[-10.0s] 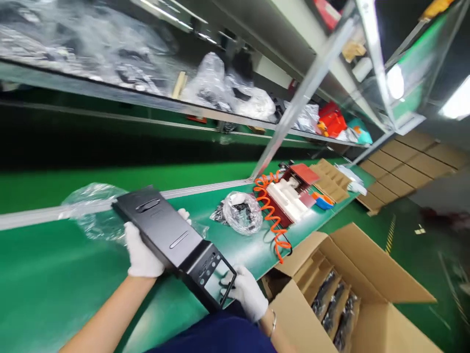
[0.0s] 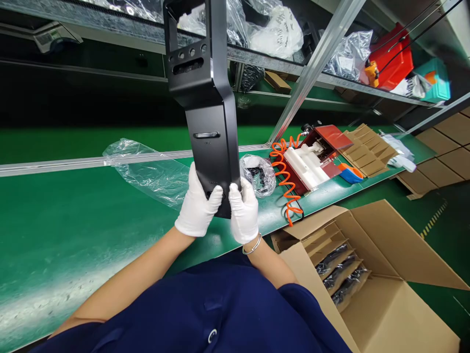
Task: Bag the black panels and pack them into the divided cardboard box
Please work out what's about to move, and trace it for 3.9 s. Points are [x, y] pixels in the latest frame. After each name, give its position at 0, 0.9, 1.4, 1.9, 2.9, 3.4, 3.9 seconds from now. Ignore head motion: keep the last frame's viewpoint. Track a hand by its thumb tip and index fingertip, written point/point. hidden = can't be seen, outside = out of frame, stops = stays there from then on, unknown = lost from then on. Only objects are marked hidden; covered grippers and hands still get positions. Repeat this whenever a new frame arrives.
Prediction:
long black plastic panel: [209, 123] [209, 127] [184, 151] [175, 158] [187, 180] [197, 176] [235, 200]
small black oval insert: hidden [219, 197] [186, 210] hidden hidden hidden hidden
left hand: [223, 187]/[199, 157] [213, 185]/[199, 162] [167, 151]/[187, 164] [158, 155]/[188, 167] [169, 168]/[191, 174] [173, 183]/[172, 180] [217, 210]/[195, 206]
right hand: [230, 185]/[231, 178] [229, 185]/[230, 179] [215, 213]/[201, 197] [200, 237]/[198, 223] [208, 233]/[210, 233] [227, 206]/[225, 201] [279, 192]/[283, 176]

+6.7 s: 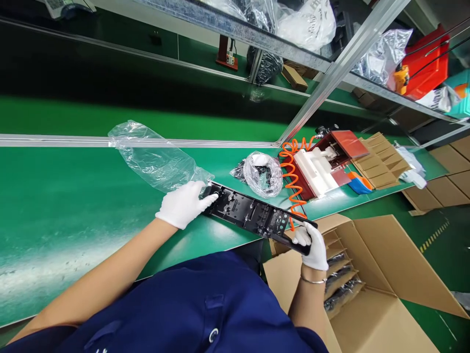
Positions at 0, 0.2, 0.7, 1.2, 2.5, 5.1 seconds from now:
long black plastic panel: [251, 215] [252, 215] [249, 220] [251, 223] [254, 222] [236, 209]
long clear plastic bag: [160, 160] [160, 160] [158, 162] [160, 162] [153, 173] [158, 174]
left hand: [212, 193]/[202, 189] [210, 195]/[204, 200] [199, 189]/[196, 196] [201, 195]/[197, 200] [193, 197]/[192, 205] [184, 200]/[185, 201]

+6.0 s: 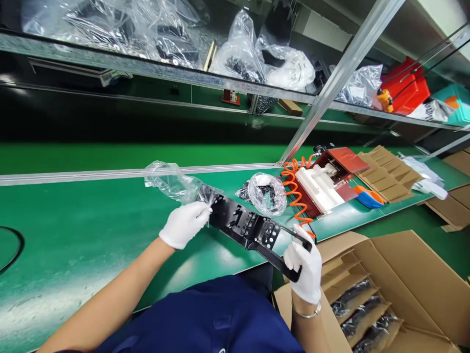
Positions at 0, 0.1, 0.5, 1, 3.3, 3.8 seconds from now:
long black plastic panel: [246, 227] [246, 224] [251, 222] [241, 226] [212, 206] [216, 210]
long clear plastic bag: [180, 185] [179, 181] [188, 174] [179, 188] [206, 204] [221, 213]
left hand: [205, 209]/[205, 217] [206, 208]/[205, 217] [207, 206]/[209, 212] [216, 210]/[213, 220] [252, 249]/[251, 251] [249, 284]/[245, 289]
right hand: [293, 243]/[294, 228] [292, 243]/[294, 228] [297, 243]/[300, 229] [287, 241]/[289, 225] [249, 220]/[248, 219] [294, 219]/[293, 216]

